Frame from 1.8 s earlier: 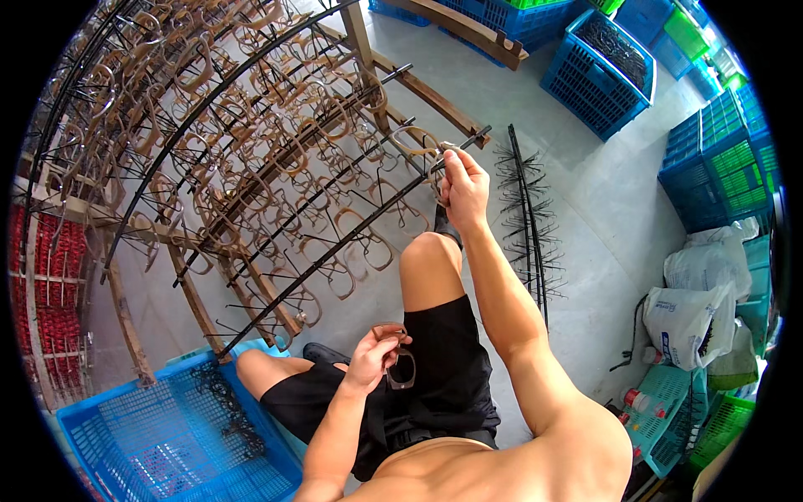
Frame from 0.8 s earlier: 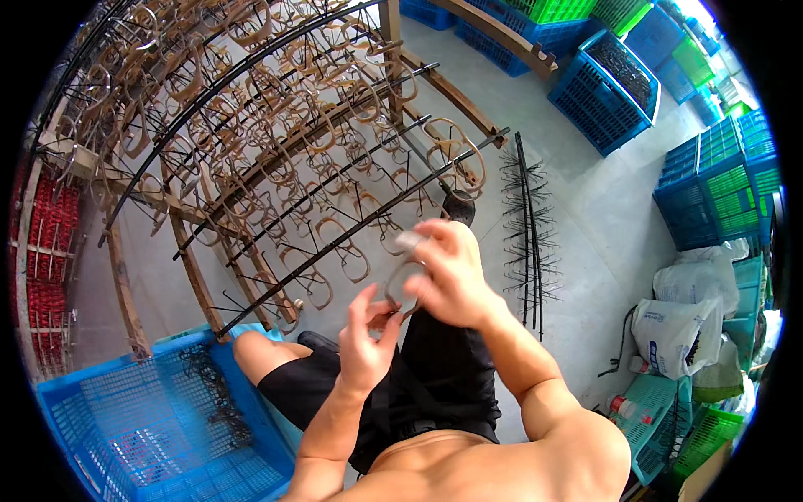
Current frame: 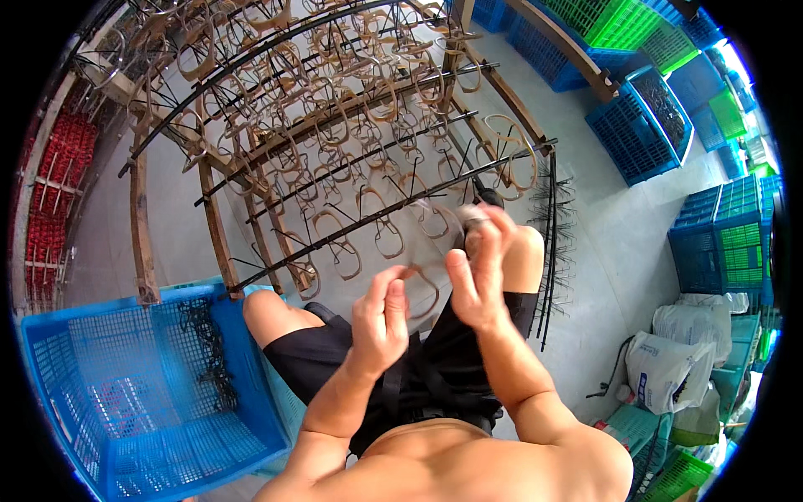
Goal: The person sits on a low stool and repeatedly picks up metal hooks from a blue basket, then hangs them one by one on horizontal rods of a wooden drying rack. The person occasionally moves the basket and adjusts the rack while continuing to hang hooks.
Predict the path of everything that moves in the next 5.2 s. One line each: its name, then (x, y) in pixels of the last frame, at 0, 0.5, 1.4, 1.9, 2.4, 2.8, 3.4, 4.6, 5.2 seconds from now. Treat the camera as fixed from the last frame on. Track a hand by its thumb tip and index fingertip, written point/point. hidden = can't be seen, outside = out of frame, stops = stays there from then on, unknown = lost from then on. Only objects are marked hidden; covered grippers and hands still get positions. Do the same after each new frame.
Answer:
brown eyeglass frame: (449, 226) (477, 155) (464, 157) (468, 157) (491, 138) (467, 162) stops
brown eyeglass frame: hidden hidden hidden hidden hidden hidden (164, 352) (439, 176) (428, 172)
brown eyeglass frame: hidden hidden hidden hidden hidden hidden (181, 348) (320, 356) (342, 378)
brown eyeglass frame: hidden hidden hidden hidden hidden hidden (186, 353) (315, 363) (338, 383)
left hand: (408, 289)/(409, 278) (233, 277)/(218, 278) (240, 285)/(244, 285) (243, 284)/(248, 281) (228, 301)/(232, 300) (215, 324)/(203, 320) (188, 363)/(187, 361) (285, 361)/(295, 347) (320, 379)/(326, 373)
right hand: (445, 253)/(468, 214) (496, 157)/(488, 158) (479, 155)/(475, 154) (488, 152)/(480, 152) (497, 155)/(511, 142) (409, 295)/(405, 272) (266, 358)/(261, 347) (449, 192)/(448, 184) (443, 182)/(440, 176)

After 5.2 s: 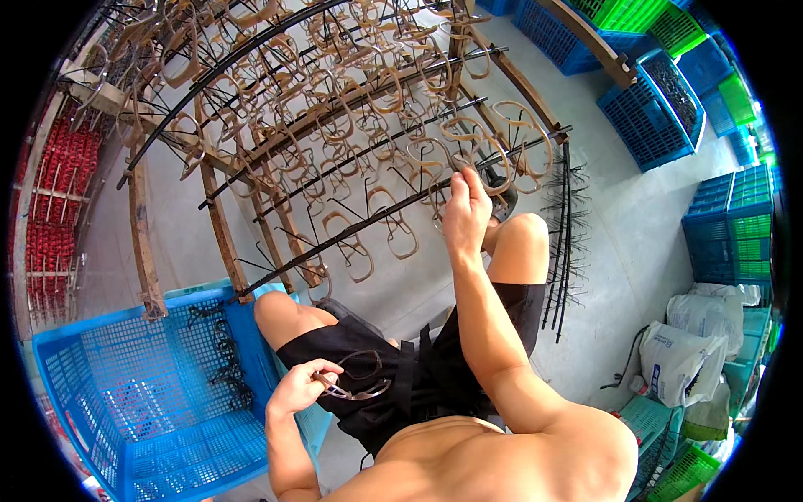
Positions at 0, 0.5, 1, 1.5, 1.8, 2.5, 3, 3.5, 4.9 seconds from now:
brown eyeglass frame: (439, 166) (422, 170) (418, 172) (417, 171) (419, 166) (435, 171) (429, 180) stops
brown eyeglass frame: (355, 378) (354, 369) (375, 339) (378, 313) (381, 316) (365, 299) (393, 200) (361, 206) (365, 212)
brown eyeglass frame: (351, 383) (351, 373) (372, 347) (370, 354) (368, 356) (363, 341) (355, 318) (323, 344) (319, 228)
left hand: (333, 379)/(339, 373) (323, 362)/(335, 364) (343, 371)/(350, 362) (359, 367)/(364, 359) (361, 364)/(365, 356) (363, 348)/(360, 341) (364, 332)/(363, 319) (330, 386)/(330, 363) (254, 285)/(255, 279)
right hand: (455, 175)/(452, 169) (442, 176)/(435, 173) (435, 181)/(433, 171) (431, 179)/(428, 168) (434, 176)/(430, 170) (450, 179)/(447, 173) (407, 204)/(405, 192) (383, 199)/(377, 211) (336, 225)/(329, 234)

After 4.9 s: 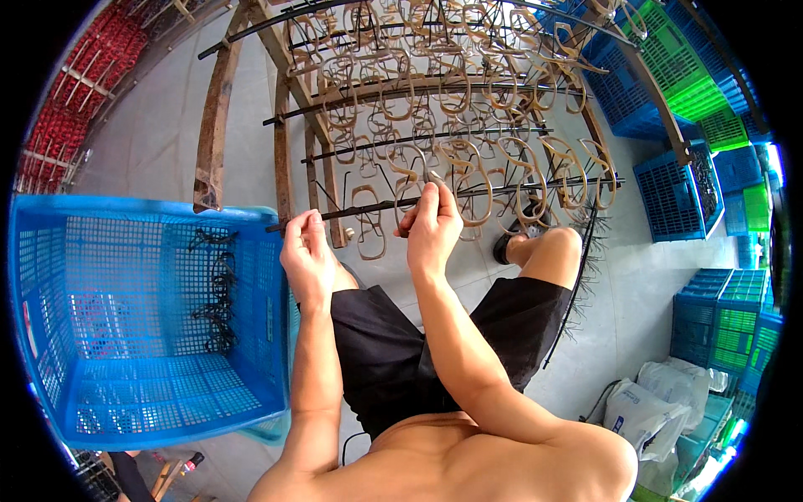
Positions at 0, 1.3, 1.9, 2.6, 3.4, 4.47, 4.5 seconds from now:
brown eyeglass frame: hidden hidden hidden hidden (232, 306) (355, 197) (355, 197)
bunch of brown eyeglass frames: hidden hidden hidden (220, 238) (199, 341) (223, 322) (224, 322)
left hand: (315, 218)/(314, 212) (323, 216)/(326, 214) (224, 263)/(226, 260) (240, 235)/(222, 235) (205, 331)/(224, 333) (221, 312)/(231, 315) (223, 313)/(231, 317)
right hand: (432, 185)/(419, 192) (417, 183)/(405, 193) (429, 179)/(426, 190) (454, 248)/(469, 223) (246, 287)/(248, 266) (361, 197)/(350, 202) (360, 197)/(349, 202)

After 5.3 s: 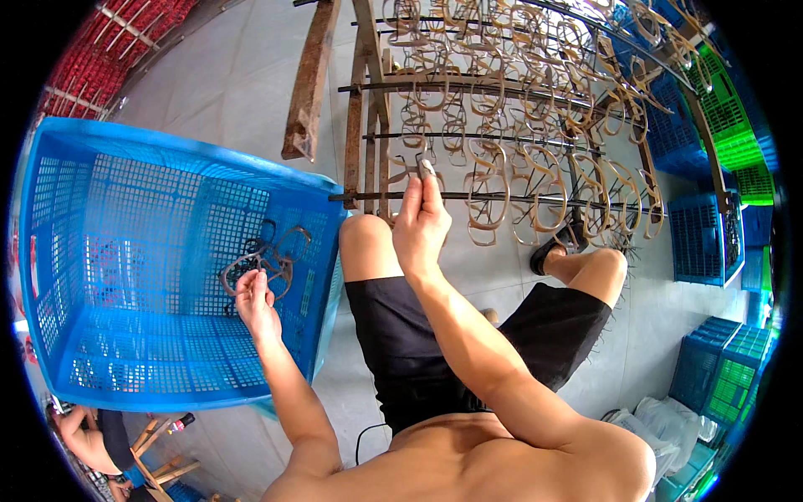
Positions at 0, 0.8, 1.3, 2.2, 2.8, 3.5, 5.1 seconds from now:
black rod with wire hooks: (508, 198) (508, 198) (508, 198) (527, 196) (501, 207) (543, 200) hidden
black rod with wire hooks: hidden hidden hidden (640, 304) (640, 304) (640, 304) (576, 287)
brown eyeglass frame: (652, 203) (652, 203) (652, 203) (652, 203) (690, 223) (726, 245) hidden
brown eyeglass frame: (624, 201) (624, 201) (624, 201) (624, 201) (659, 215) (695, 233) hidden
brown eyeglass frame: (587, 195) (587, 195) (587, 195) (587, 195) (622, 212) (664, 236) hidden
brown eyeglass frame: (541, 192) (541, 192) (541, 192) (541, 192) (568, 207) (600, 227) hidden
brown eyeglass frame: (487, 188) (487, 188) (487, 188) (487, 188) (492, 204) (499, 225) hidden
brown eyeglass frame: (420, 178) (425, 185) (415, 176) (410, 211) (400, 216) (385, 222) hidden
bunch of brown eyeglass frames: (266, 266) (262, 252) (253, 253) hidden hidden hidden hidden
left hand: (259, 273)/(256, 270) (276, 266)/(249, 264) (395, 145)/(402, 159) (369, 196)/(374, 206) (362, 200)/(363, 209) (332, 221)/(326, 206) unknown
right hand: (415, 180)/(413, 178) (431, 181)/(426, 191) (421, 176)/(421, 166) (646, 262)/(638, 266) (631, 219)/(633, 201) (706, 240)/(710, 235) (553, 361)/(551, 370)

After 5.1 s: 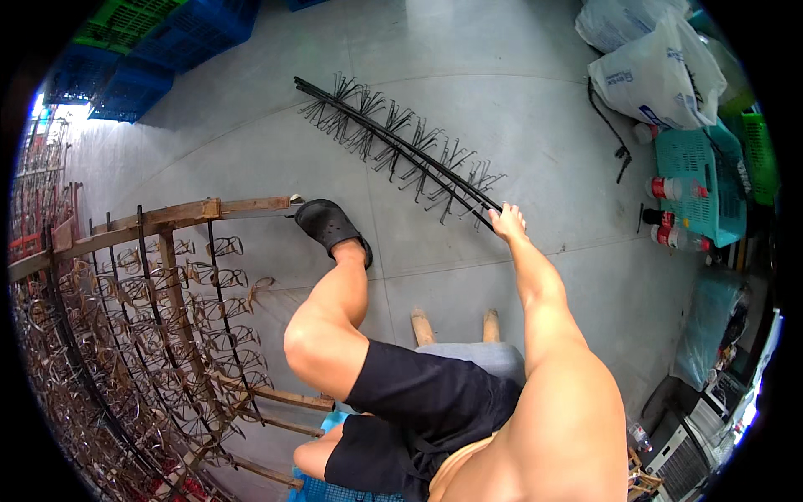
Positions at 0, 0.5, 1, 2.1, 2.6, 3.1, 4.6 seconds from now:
black rod with wire hooks: (404, 144) (395, 136) (438, 134) (262, 398) (266, 357) (268, 349) (268, 349)
right hand: (492, 208)/(506, 204) (488, 203)/(499, 220) (542, 232)/(552, 240) (214, 229)/(196, 210) (229, 177)/(222, 161) (268, 174)/(267, 148) outside

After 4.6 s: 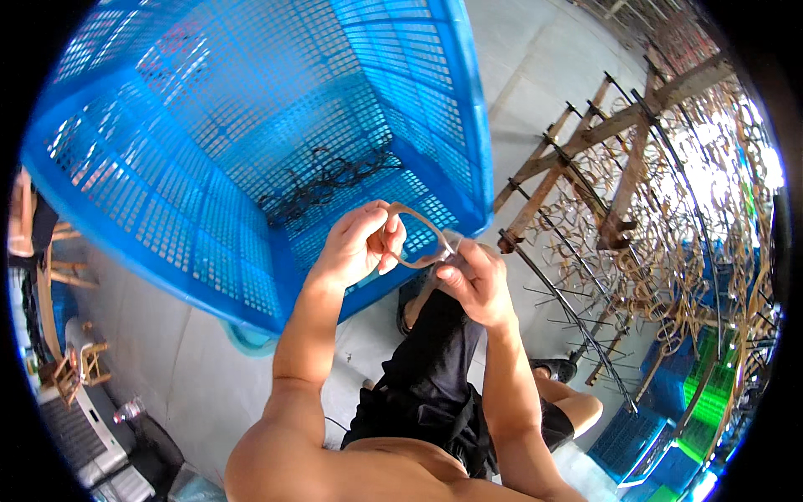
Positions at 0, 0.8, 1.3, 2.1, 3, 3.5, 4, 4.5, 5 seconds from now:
brown eyeglass frame: (420, 241) (646, 424) (636, 388) (637, 391) (638, 389) (643, 400) stops
bunch of brown eyeglass frames: hidden (346, 163) (284, 135) (410, 241) (553, 375) (566, 365) (566, 387) (566, 413) (531, 436)
left hand: (380, 204)/(397, 225) (351, 153)/(353, 150) (292, 128)/(294, 115) (395, 218)/(423, 215) (547, 391)/(548, 384) (552, 391)/(559, 384) (549, 412)/(556, 405) (546, 428)/(558, 421) (530, 417)/(531, 418)
right hand: (441, 269)/(453, 240) (642, 434)/(643, 429) (639, 400)/(638, 394) (639, 402)/(637, 399) (640, 397)/(638, 391) (618, 402)/(625, 396) (594, 397)/(581, 389) (579, 421)/(574, 414) (561, 445)/(555, 441)

